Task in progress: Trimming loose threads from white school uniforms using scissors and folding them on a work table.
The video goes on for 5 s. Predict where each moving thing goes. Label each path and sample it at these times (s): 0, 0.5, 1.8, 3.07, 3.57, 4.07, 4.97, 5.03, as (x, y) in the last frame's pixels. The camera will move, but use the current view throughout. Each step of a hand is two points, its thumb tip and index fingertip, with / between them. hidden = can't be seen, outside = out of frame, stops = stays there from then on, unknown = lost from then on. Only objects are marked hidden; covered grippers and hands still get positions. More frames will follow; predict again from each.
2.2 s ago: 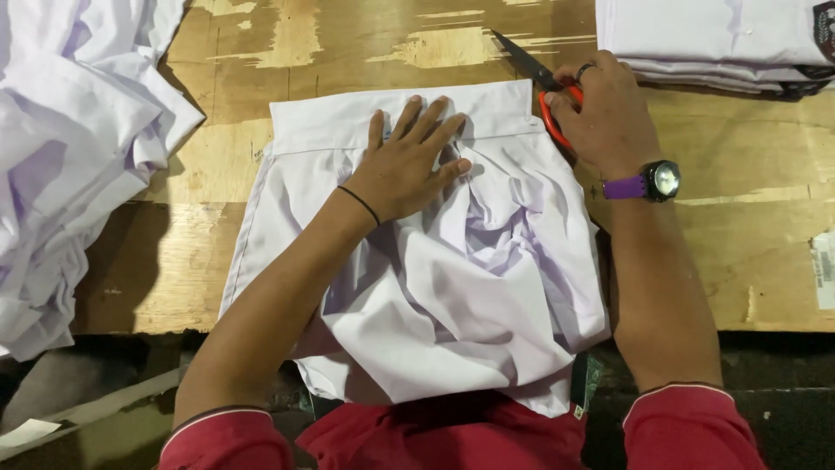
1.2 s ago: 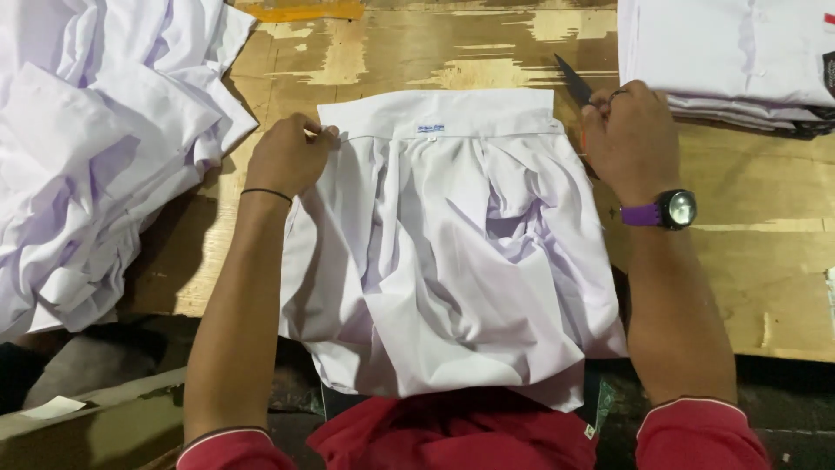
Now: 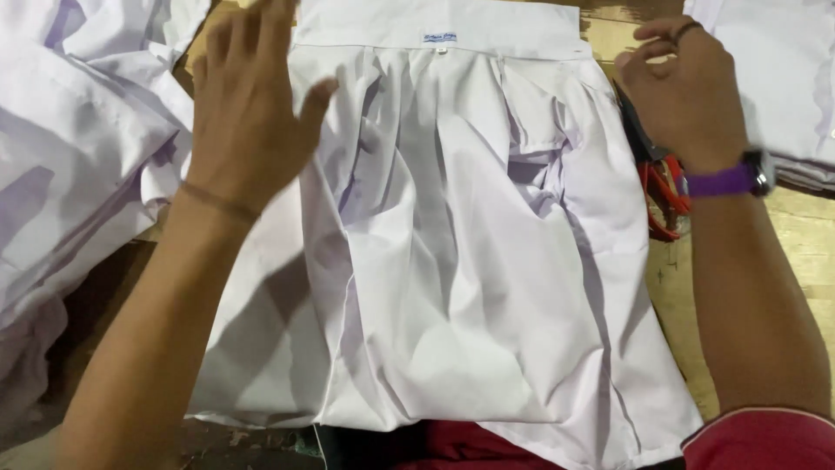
white collared uniform shirt: (444, 228) (454, 255) (438, 290) (463, 324) (463, 324) (475, 261) (474, 295) (477, 293)
red-handled scissors: (651, 162) (651, 162) (651, 162) (688, 156) (711, 240) (741, 354) (688, 343) (689, 342)
left hand: (332, 83)/outside (333, 300)/(303, 230) (341, 355)/(317, 291) outside/(412, 465) outside/(472, 434) (594, 454)/(573, 383) (299, 469)/(288, 463) (298, 468)/(289, 465)
right hand: (632, 54)/(634, 42) (640, 310)/(633, 274) (629, 363)/(644, 309) (664, 150)/(657, 138) unknown

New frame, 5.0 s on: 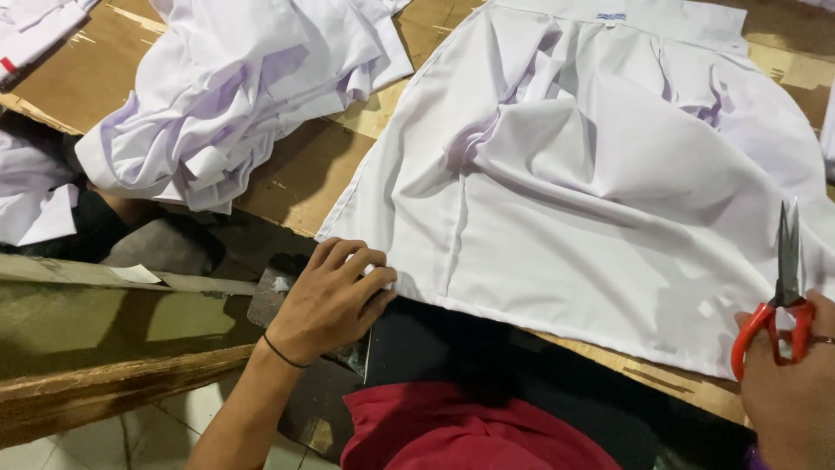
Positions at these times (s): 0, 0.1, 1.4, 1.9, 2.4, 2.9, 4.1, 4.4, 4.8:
red-handled scissors: (787, 298) (789, 299) (804, 311) (741, 300) (736, 301) stops
left hand: (395, 289)/(390, 279) (394, 290)/(389, 283) (398, 259)/(408, 241) (390, 263)/(388, 251) (383, 261)/(376, 252) (377, 253)/(363, 250) (393, 261)/(370, 257) (389, 259)/(367, 252) (377, 243)/(350, 235)
right hand: (754, 321)/(802, 293) (753, 321)/(804, 295) (768, 319)/(801, 305) (709, 320)/(765, 296) (711, 319)/(762, 294) (709, 321)/(762, 294) (714, 327)/(767, 294) (712, 328)/(766, 290) (708, 327)/(759, 293)

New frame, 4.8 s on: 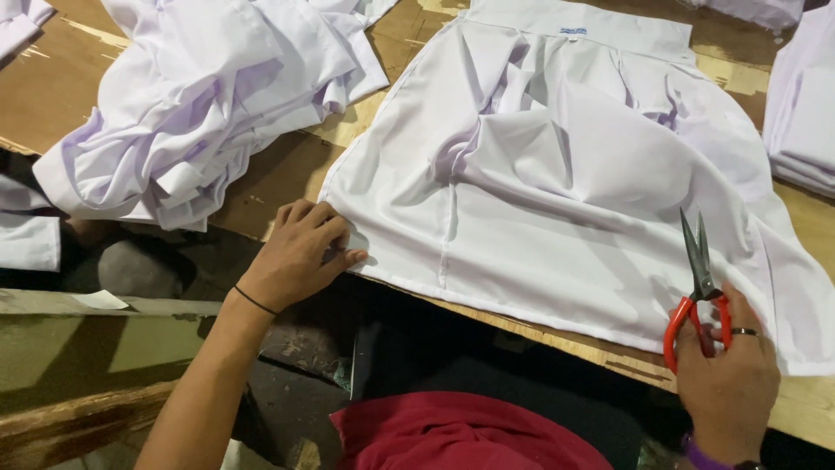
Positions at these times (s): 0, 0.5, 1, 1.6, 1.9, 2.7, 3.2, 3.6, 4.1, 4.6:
left hand: (363, 256)/(336, 249) (387, 297)/(395, 264) (404, 317)/(407, 273) (394, 301)/(403, 261) (395, 303)/(395, 260) (385, 282)/(390, 272) (385, 279)/(382, 274) (382, 282)/(378, 281) (385, 290)/(377, 281) (384, 295)/(380, 287)

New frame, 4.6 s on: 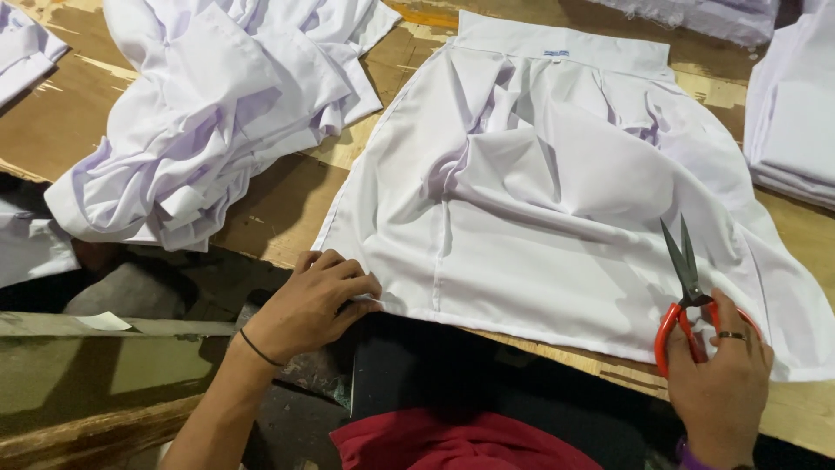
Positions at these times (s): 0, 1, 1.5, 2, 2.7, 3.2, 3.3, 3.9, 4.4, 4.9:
red-handled scissors: (691, 296) (691, 297) (690, 296) (706, 289) (827, 330) (832, 332) (833, 330) (828, 332) (829, 330) (754, 318)
left hand: (377, 309)/(374, 301) (366, 297)/(352, 291) (359, 283)/(351, 268) (355, 271)/(350, 254) (360, 279)/(366, 266) (373, 285)/(375, 278) (372, 285)/(370, 279) (361, 273)/(348, 266) (354, 275)/(350, 257) (350, 281)/(346, 272)
right hand: (673, 325)/(716, 291) (673, 327)/(715, 291) (675, 326)/(717, 288) (687, 315)/(731, 282) (819, 332)/(801, 349) (824, 340)/(814, 345) (829, 338)/(813, 357) (830, 337)/(826, 368) (817, 329)/(822, 367) (369, 285)/(376, 268)

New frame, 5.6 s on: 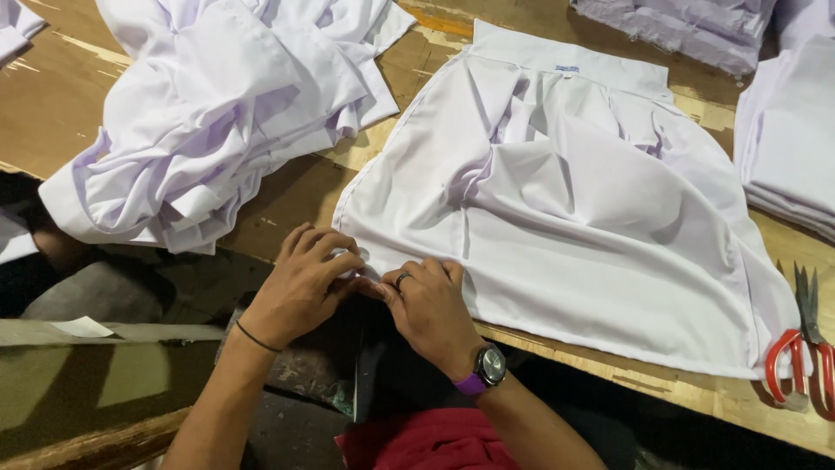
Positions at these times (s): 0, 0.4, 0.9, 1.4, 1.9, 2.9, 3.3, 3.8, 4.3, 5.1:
left hand: (358, 284)/(353, 274) (351, 280)/(347, 268) (350, 274)/(344, 265) (354, 270)/(344, 264) (363, 273)/(352, 266) (359, 286)/(360, 275) (359, 281)/(353, 277) (353, 277)/(346, 272) (354, 275)/(349, 266) (373, 294)/(382, 282)
right hand: (375, 284)/(382, 285) (374, 283)/(383, 284) (377, 284)/(390, 288) (382, 282)/(391, 284) (390, 287)/(396, 283) (391, 296)/(401, 289) (391, 289)/(404, 292) (388, 287)/(410, 294) (390, 286)/(410, 293) (406, 302)/(407, 288)

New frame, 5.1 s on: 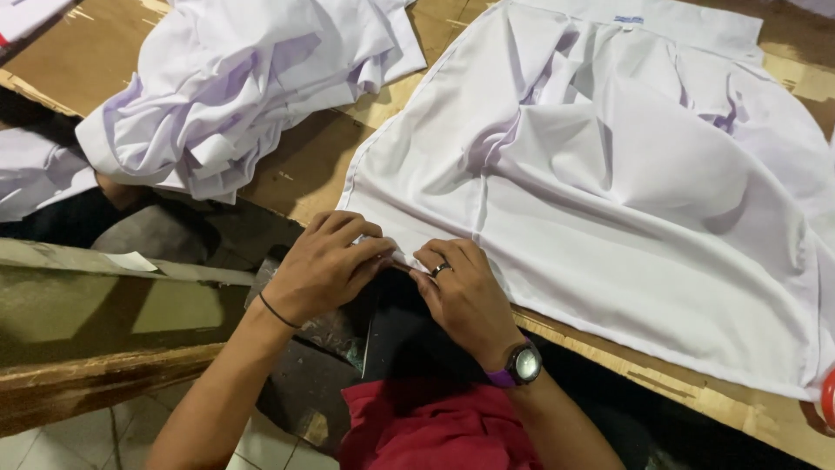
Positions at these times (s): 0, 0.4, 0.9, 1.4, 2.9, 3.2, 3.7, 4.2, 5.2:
left hand: (380, 259)/(389, 248) (384, 254)/(377, 250) (379, 246)/(363, 241) (365, 240)/(355, 232) (366, 260)/(351, 231) (363, 180)/(356, 170) (354, 240)/(344, 240) (337, 297)/(333, 314) (390, 253)/(379, 251)

